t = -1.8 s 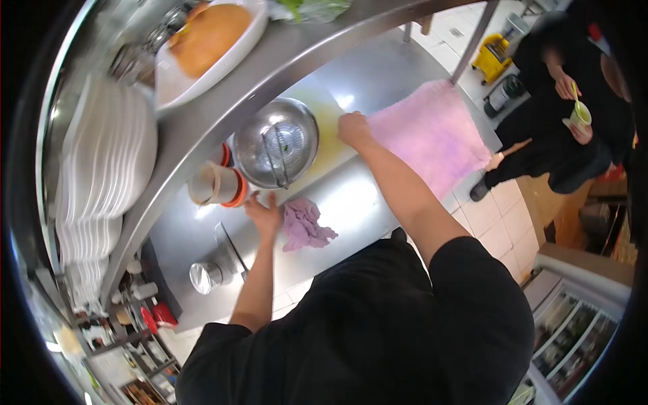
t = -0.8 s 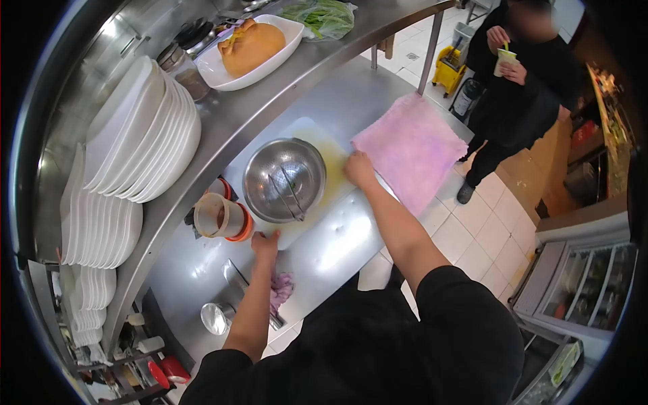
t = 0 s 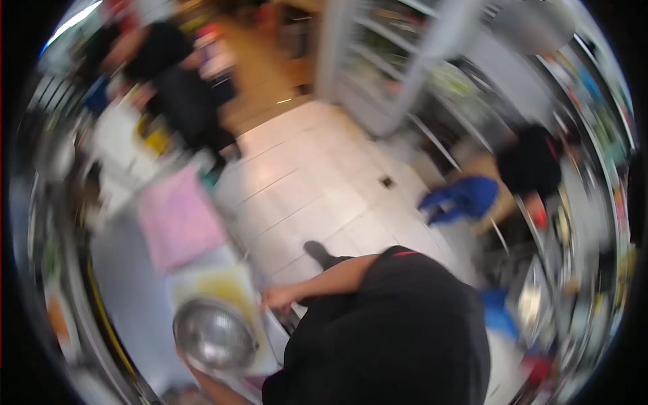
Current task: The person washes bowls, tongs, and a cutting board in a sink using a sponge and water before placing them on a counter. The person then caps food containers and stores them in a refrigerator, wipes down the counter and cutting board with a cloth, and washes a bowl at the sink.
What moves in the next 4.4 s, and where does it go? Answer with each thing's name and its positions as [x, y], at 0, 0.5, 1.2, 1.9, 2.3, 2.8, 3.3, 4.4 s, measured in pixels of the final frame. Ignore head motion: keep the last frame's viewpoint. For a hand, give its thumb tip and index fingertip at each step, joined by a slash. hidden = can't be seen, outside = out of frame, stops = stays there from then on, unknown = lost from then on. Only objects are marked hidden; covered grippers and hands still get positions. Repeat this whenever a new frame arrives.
white cutting board with yellow stain: [223, 299] [245, 286] [277, 264] [307, 192] [273, 122] [260, 101] [261, 106] [178, 135]
perforated steel colander: [215, 336] [228, 318] [255, 297] [275, 207] [248, 133] [234, 101] [236, 107] [177, 100]
metal tongs: [231, 332] [237, 328] [271, 299] [291, 212] [265, 136] [242, 105] [242, 111] [186, 96]
left hand: [191, 314]/[182, 311] [242, 263]/[233, 257] [268, 249]/[258, 245] [287, 211]/[277, 208] [221, 138]/[214, 134] [189, 80]/[184, 89] [212, 50]/[203, 57] [140, 152]/[140, 157]
right hand: [259, 308]/[272, 310] [268, 304]/[266, 301] [291, 267]/[283, 276] [327, 189]/[317, 195] [293, 128]/[281, 134] [266, 106]/[258, 109] [262, 111]/[253, 112] [203, 91]/[195, 101]

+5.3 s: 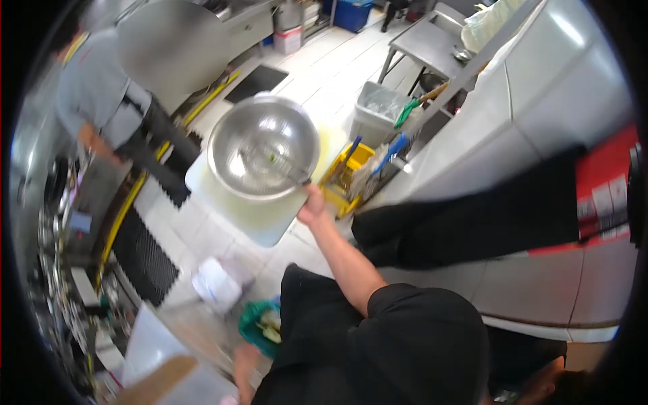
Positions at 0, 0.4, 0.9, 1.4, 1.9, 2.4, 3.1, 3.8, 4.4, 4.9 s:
white cutting board with yellow stain: [258, 197] [257, 108] [330, 44] [386, 44] [406, 37] [423, 40] [436, 46] stops
perforated steel colander: [263, 148] [266, 63] [352, 15] [406, 19] [429, 17] [442, 14] [457, 15] [449, 27] stops
metal tongs: [276, 165] [267, 80] [353, 28] [402, 27] [424, 20] [441, 15] [451, 15] hidden hidden [452, 23]
left hand: [244, 343]/[242, 343] [182, 177]/[177, 175] [225, 82]/[224, 84] outside [430, 16]/[433, 20] [450, 23]/[455, 26] [455, 21]/[461, 22] [448, 32]/[451, 34] [465, 39]/[466, 44] [466, 36]/[468, 40]
right hand: [302, 179]/[290, 173] [288, 94]/[281, 90] [355, 40]/[354, 36] [397, 36]/[398, 37] [415, 29]/[415, 33] [424, 31]/[417, 35] [452, 21]/[456, 28] [481, 38]/[480, 40] [482, 32]/[484, 34] [483, 39]/[484, 41]

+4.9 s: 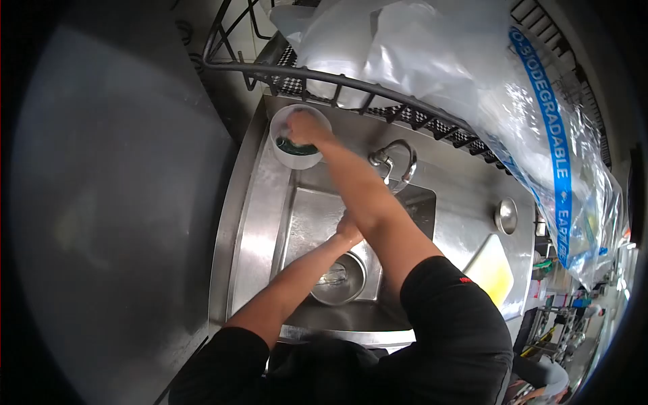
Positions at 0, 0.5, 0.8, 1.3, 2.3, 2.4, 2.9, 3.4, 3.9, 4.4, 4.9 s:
perforated steel colander: [338, 276] [338, 276] [338, 276] [338, 276] [351, 280] [353, 279] [368, 272] stops
steel bowl: [376, 227] [353, 230] [349, 233] [346, 237] [329, 220] [329, 220] [329, 220] [329, 220] [329, 220] hidden hidden
steel bowl: hidden hidden hidden hidden hidden hidden [376, 214] [362, 228] [332, 226] [325, 226] [325, 226]
green and grey sponge: [287, 130] [364, 244] [355, 230] [355, 230] [354, 219] [358, 221] [363, 222] [367, 224] [370, 225] [353, 211] [334, 207]
translucent plastic soap tub: [300, 137] [300, 137] [300, 137] [300, 137] [300, 137] [300, 137] [300, 137] [300, 137] [300, 137] [300, 137] [311, 150]
left hand: [368, 217]/[364, 206] [334, 233]/[334, 219] [330, 238]/[334, 224] [327, 238]/[325, 222] [348, 285]/[344, 279] [351, 284]/[353, 272] [354, 226]/[354, 212] [332, 236]/[333, 226] [320, 242]/[316, 231] [295, 151]/[291, 157] [296, 176]/[273, 145]
right hand: [293, 135]/[290, 128] [360, 248]/[357, 240] [359, 236]/[356, 232] [351, 240]/[347, 237] [356, 201]/[354, 213] [361, 203]/[358, 214] [348, 221]/[350, 215] [344, 236]/[343, 233] [364, 228]/[360, 226] [365, 191]/[352, 193] [353, 189]/[332, 193]

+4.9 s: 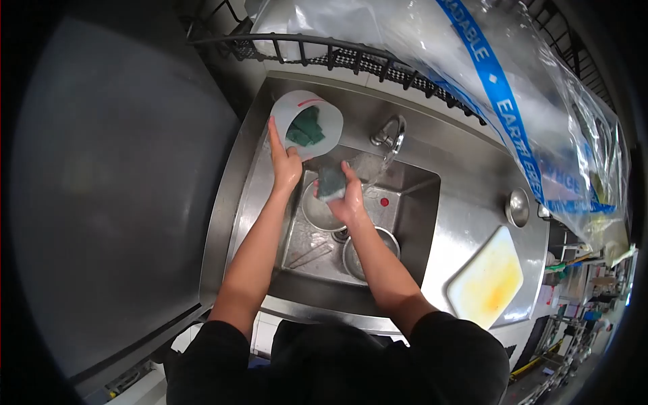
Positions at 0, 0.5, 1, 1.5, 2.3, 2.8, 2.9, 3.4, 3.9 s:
perforated steel colander: [369, 254] [369, 254] [369, 254] [369, 254] [368, 253] [352, 258] stops
green and grey sponge: [330, 181] [324, 170] [323, 171] [328, 170] [381, 233] [395, 258] [397, 248] [371, 193] hidden
translucent plastic soap tub: [306, 125] [307, 125] [307, 128] [295, 130] [280, 122] stops
left hand: [291, 148]/[270, 119] [290, 158]/[272, 123] [290, 164]/[274, 129] [285, 158]/[263, 135] [346, 251]/[345, 252] [359, 195]/[358, 189] [356, 194]/[354, 184] [361, 207]/[356, 190] [347, 201]/[344, 172]
right hand: [346, 163]/[326, 166] [342, 149]/[319, 147] [342, 148]/[318, 148] [347, 151]/[324, 151] [380, 222]/[379, 229] [410, 249]/[394, 247] [412, 242]/[399, 236] [366, 187]/[369, 185] [346, 186]/[346, 186]

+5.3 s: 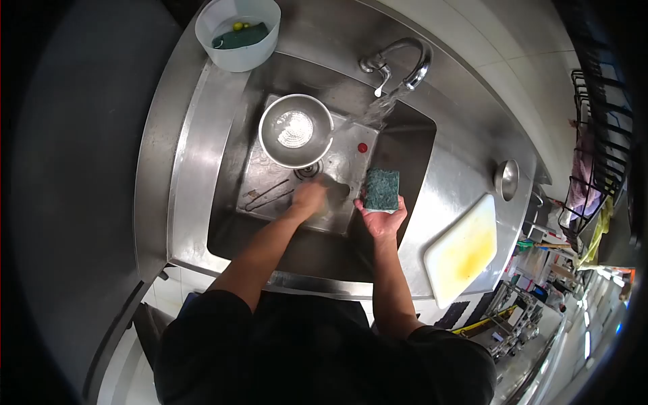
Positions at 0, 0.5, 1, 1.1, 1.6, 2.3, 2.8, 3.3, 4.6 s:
white cutting board with yellow stain: [463, 251] [463, 251] [463, 251] [463, 251] [463, 251] [465, 249] [461, 240] [455, 177] [436, 161]
perforated steel colander: [322, 196] [355, 133] [348, 142] [324, 142] [302, 133] stops
green and grey sponge: [382, 190] [346, 157] [315, 129] [325, 135] [385, 170] [470, 264] [479, 269] [449, 214] [439, 175]
chrome gooseneck faucet: [407, 57] [407, 57] [407, 57] [407, 57] [407, 57] [423, 79] [442, 81] [423, 64] [423, 64]
left hand: [320, 194]/[316, 194] [327, 141]/[321, 122] [310, 150]/[309, 136] [295, 145]/[300, 132] [290, 154]/[292, 152] [406, 87]/[449, 64] [458, 100]/[472, 79] [428, 186]/[422, 176] [417, 160]/[410, 153]
right hand: [398, 192]/[384, 178] [321, 125]/[330, 115] [319, 143]/[317, 138] [319, 170]/[313, 166] [392, 166]/[387, 163] [473, 265]/[477, 265] [478, 266]/[481, 272] [441, 217]/[452, 218] [432, 187]/[443, 170]

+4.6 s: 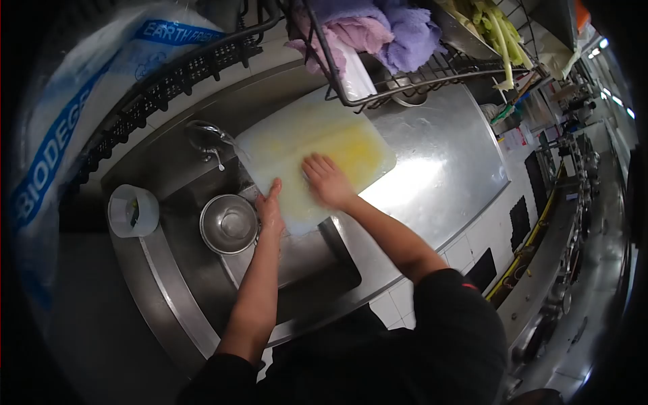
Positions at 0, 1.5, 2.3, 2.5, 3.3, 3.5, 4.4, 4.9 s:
green and grey sponge: [309, 172] hidden hidden hidden hidden [347, 172] [408, 169] [414, 180]
left hand: [280, 182]/[277, 179] [262, 168]/[261, 178] [249, 165]/[259, 176] [234, 174]/[248, 168] [271, 168]/[271, 172] [262, 168]/[264, 173] [230, 135]/[237, 139] [235, 142]/[234, 154]
right hand: [314, 185]/[307, 165] [288, 163]/[278, 145] [267, 120]/[276, 103] [247, 185]/[240, 167] [329, 152]/[332, 133] [353, 178]/[348, 158] [402, 171]/[415, 159] [366, 167]/[386, 157]

